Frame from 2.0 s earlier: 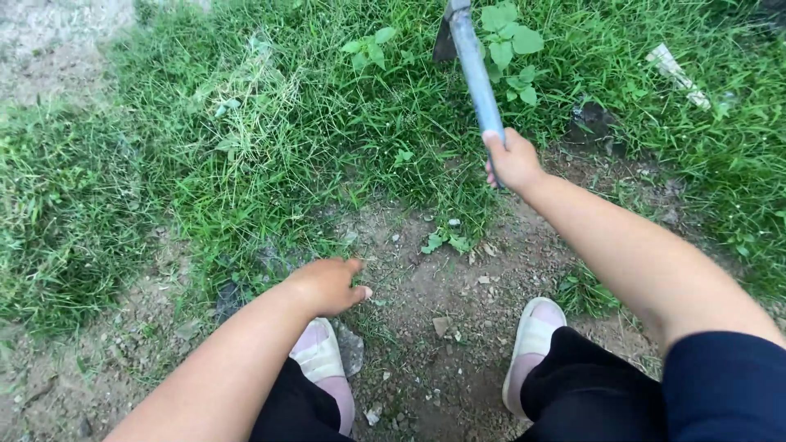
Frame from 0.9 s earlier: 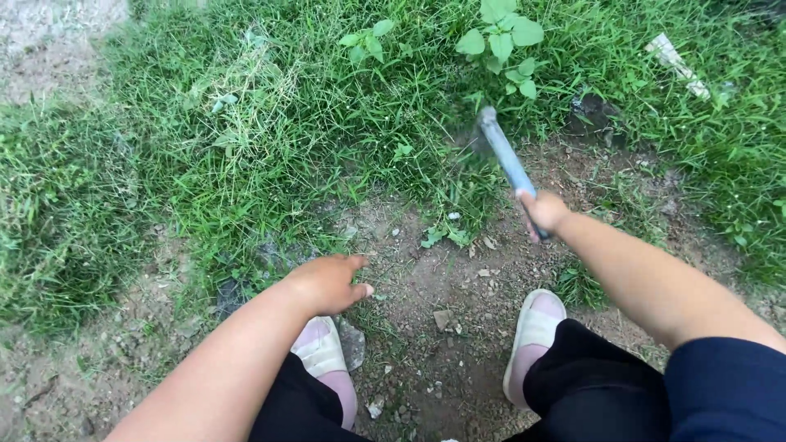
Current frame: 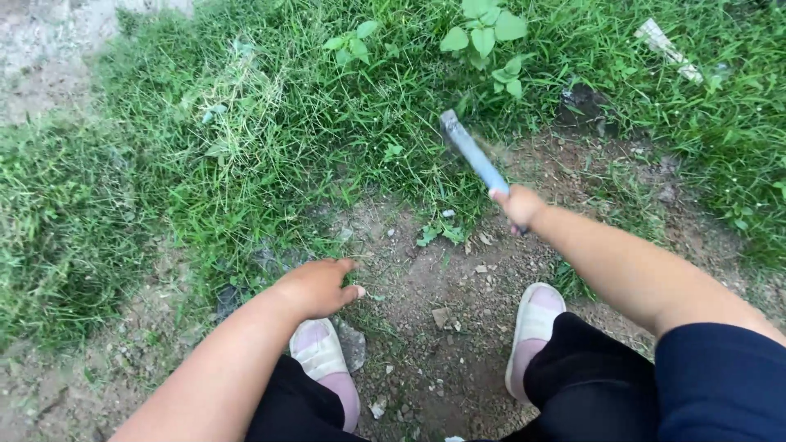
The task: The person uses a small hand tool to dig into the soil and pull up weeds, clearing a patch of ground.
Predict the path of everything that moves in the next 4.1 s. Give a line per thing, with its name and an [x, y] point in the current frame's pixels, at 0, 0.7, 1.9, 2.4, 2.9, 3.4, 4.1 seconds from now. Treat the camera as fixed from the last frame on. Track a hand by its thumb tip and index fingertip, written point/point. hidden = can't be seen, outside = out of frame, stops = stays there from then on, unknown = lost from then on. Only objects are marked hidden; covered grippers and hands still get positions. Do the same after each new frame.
small hand hoe with gray metal handle: [476, 160] [451, 111] [483, 145] [482, 153] [509, 109] [507, 178] [525, 139]
right hand: [491, 192]/[501, 200] [469, 157]/[477, 168] [505, 172]/[514, 186] [494, 182]/[503, 193] [521, 165]/[521, 176] [515, 212]/[521, 227] [525, 167]/[526, 183]

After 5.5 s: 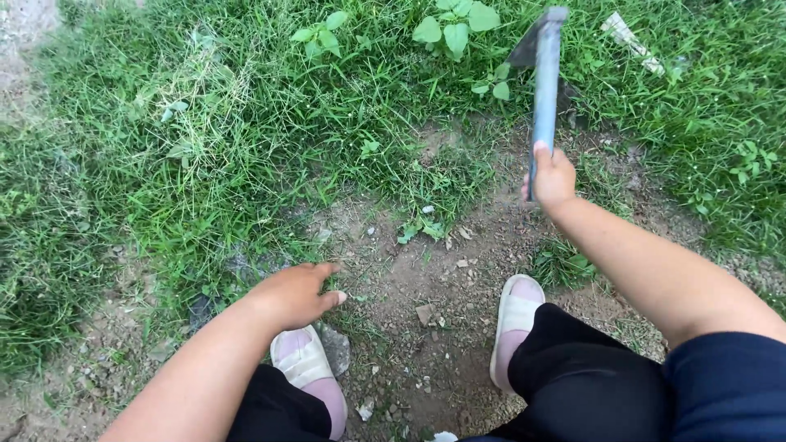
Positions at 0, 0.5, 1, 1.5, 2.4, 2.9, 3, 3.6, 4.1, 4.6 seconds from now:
small hand hoe with gray metal handle: [545, 92] [494, 196] [548, 101] [525, 139] [497, 149] [507, 74] [486, 118] [544, 83] [488, 163] [507, 125]
right hand: [540, 147]/[534, 160] [503, 232]/[514, 244] [536, 153]/[529, 162] [510, 177]/[521, 176] [502, 186]/[509, 188] [494, 125]/[511, 122] [494, 161]/[503, 158] [522, 134]/[536, 135] [495, 200]/[501, 198] [506, 172]/[512, 170]

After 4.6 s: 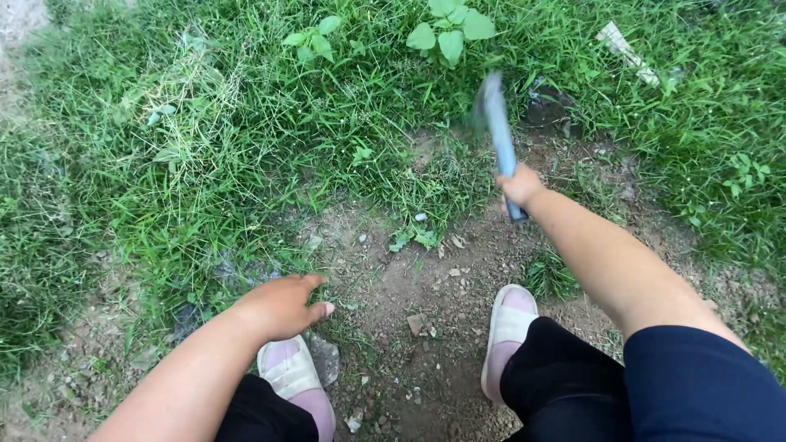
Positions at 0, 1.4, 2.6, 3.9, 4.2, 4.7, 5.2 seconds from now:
small hand hoe with gray metal handle: [501, 135] [472, 197] [436, 240] [465, 209] [481, 148] [465, 193] [479, 118]
left hand: [329, 309]/[323, 276] [333, 311]/[326, 279] [316, 272]/[298, 238] [339, 325]/[330, 297] [347, 326]/[340, 303] [338, 321]/[326, 308] [349, 317]/[343, 290]
right hand: [499, 181]/[505, 179] [484, 242]/[494, 226] [444, 276]/[454, 267] [465, 243]/[470, 253] [489, 189]/[480, 200] [467, 222]/[467, 237] [480, 165]/[472, 178]

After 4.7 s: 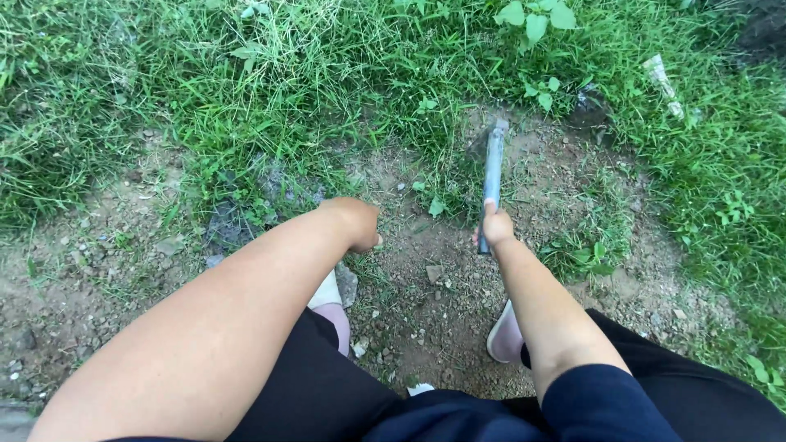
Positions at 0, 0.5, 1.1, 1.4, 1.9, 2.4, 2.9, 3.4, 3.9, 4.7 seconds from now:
small hand hoe with gray metal handle: [493, 174] [541, 100] [510, 159] [538, 111] [478, 168] [484, 167] [504, 162] [510, 164] [504, 168] [481, 169]
left hand: [374, 244]/[361, 232] [386, 242]/[380, 219] [389, 241]/[379, 218] [377, 241]/[371, 215] stops
right hand: [488, 201]/[482, 216] [528, 144]/[515, 156] [509, 191]/[497, 203] [521, 148]/[507, 156] [483, 193]/[476, 208] [484, 188]/[478, 207] [504, 195]/[493, 205] [504, 188]/[496, 205] [500, 198]/[490, 210] [475, 195]/[474, 212]

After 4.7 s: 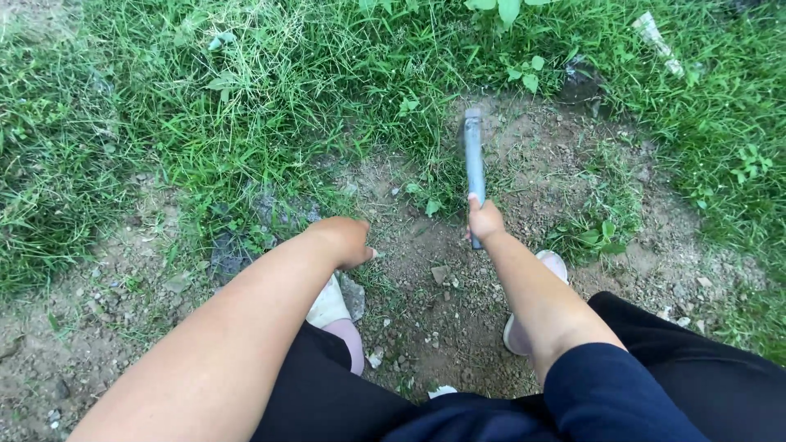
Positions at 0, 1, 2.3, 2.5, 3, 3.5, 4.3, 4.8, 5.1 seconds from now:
small hand hoe with gray metal handle: [474, 166] [463, 183] [478, 165] [517, 141] [459, 210] [535, 181] [433, 184] [533, 201] [461, 184]
clump of grassy weeds: [451, 183] [451, 183] [451, 183] [451, 183] [455, 195] [459, 196] [451, 190] [485, 207] [481, 205]
left hand: [370, 253]/[361, 229] [372, 250]/[366, 218] [369, 251]/[361, 223] [368, 251]/[363, 222] [369, 250]/[360, 224] [363, 250]/[355, 222] [369, 241]/[359, 215] [370, 237]/[360, 208] [362, 234]/[344, 220]
right hand: [472, 193]/[474, 209] [456, 211]/[459, 226] [472, 199]/[469, 209] [509, 174]/[501, 186] [456, 239]/[452, 253] [525, 201]/[511, 210] [445, 223]/[453, 195] [549, 232]/[556, 208] [486, 213]/[491, 193]

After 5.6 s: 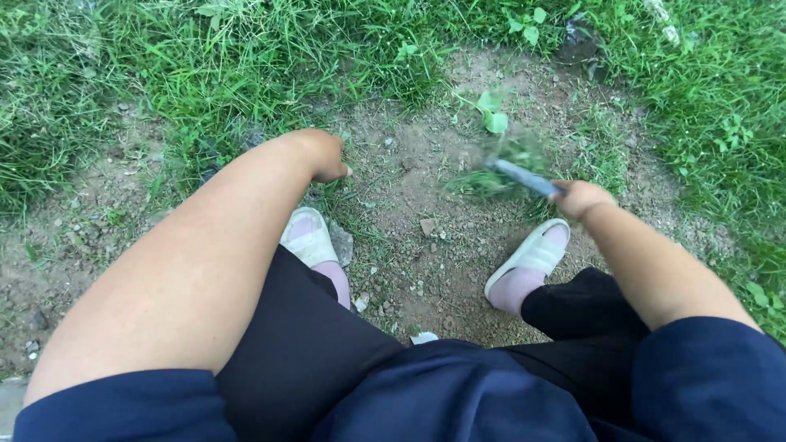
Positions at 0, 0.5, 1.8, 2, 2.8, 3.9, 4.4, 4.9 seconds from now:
small hand hoe with gray metal handle: [526, 178] [468, 180] [399, 190] [400, 176] [499, 135] [485, 162] [521, 91] [530, 102]
clump of grassy weeds: [506, 172] [567, 168] stops
broad-leaved weed sprig: [491, 112] [491, 112] [440, 161] [440, 153] stops
left hand: [347, 176]/[333, 152] [353, 173]/[340, 151] [358, 179]/[344, 161] [366, 180]/[351, 161] [369, 179]/[354, 161] [367, 183]/[351, 166] stops
right hand: [551, 198]/[554, 180] [502, 203]/[502, 184] [400, 216]/[413, 196] [408, 202]/[415, 186] [504, 156]/[496, 171] [484, 182]/[480, 197] [518, 130]/[512, 142] [535, 127]/[528, 140]

